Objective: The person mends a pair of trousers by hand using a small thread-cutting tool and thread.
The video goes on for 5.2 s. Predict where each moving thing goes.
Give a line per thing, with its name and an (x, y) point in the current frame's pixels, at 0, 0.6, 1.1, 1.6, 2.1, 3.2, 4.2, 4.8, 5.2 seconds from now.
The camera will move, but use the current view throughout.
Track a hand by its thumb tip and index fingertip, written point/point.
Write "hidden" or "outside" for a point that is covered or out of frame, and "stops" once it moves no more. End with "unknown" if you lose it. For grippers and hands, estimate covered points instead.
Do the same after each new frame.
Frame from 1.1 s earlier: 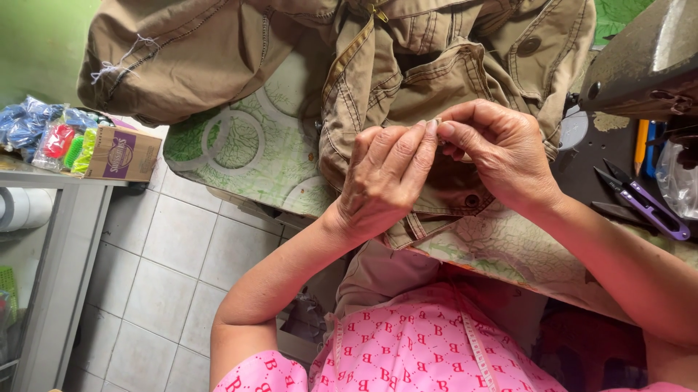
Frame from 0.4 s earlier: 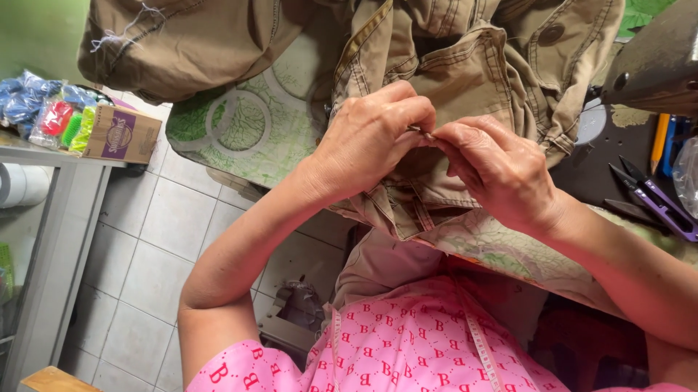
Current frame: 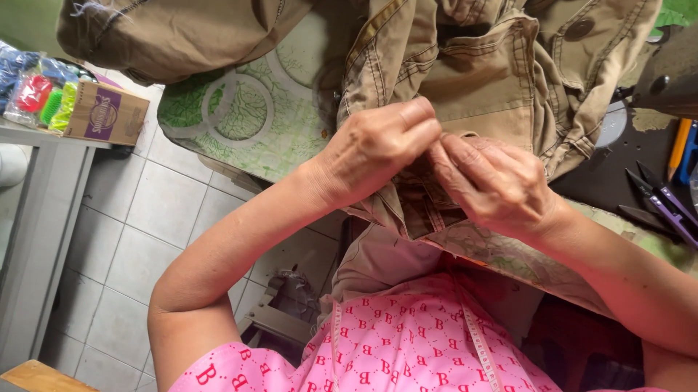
khaki cargo trousers: (458, 63) (441, 76) (437, 81) (432, 84) (435, 86) (436, 87) (440, 80) (446, 72) (460, 75)
left hand: (421, 119)/(418, 138) (435, 203)/(418, 174) (437, 215)/(421, 180) (432, 215)/(416, 182) (438, 199)/(415, 155) (430, 137)/(419, 161) (416, 202)/(421, 162) (431, 192)/(416, 167) (429, 165)/(423, 159)
right hand: (442, 158)/(431, 148) (437, 167)/(432, 155) (439, 162)/(441, 154) (431, 173)/(425, 160) (433, 177)/(432, 160) (435, 177)/(431, 172) (452, 166)/(433, 165) (537, 127)/(528, 121) (550, 197)/(529, 178)

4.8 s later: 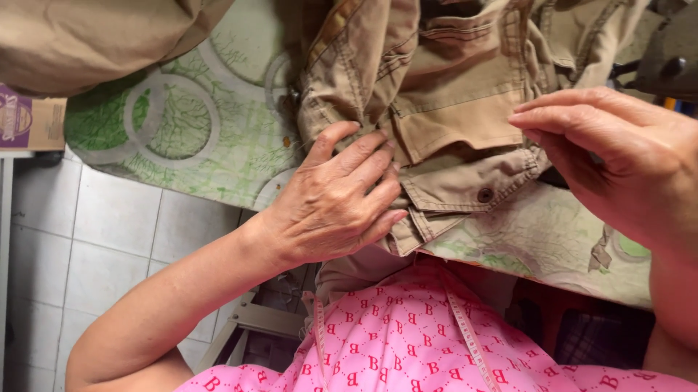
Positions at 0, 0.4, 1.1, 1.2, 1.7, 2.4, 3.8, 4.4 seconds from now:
khaki cargo trousers: (414, 68) (427, 71) (417, 83) (417, 83) (411, 84) (420, 83) (418, 87) (427, 84)
left hand: (409, 207)/(388, 179) (403, 180)/(396, 172) (386, 158)/(393, 175) (382, 153)/(389, 176) (391, 156)/(377, 189) (404, 187)/(408, 163) (398, 176)/(404, 174) (394, 177)/(399, 180)
right hand: (523, 128)/(513, 121) (535, 198)/(512, 179) (527, 211)/(507, 197) (520, 210)/(507, 198) (482, 215)/(474, 182) (416, 247)/(416, 196) (417, 242)/(418, 194) (473, 217)/(456, 190)

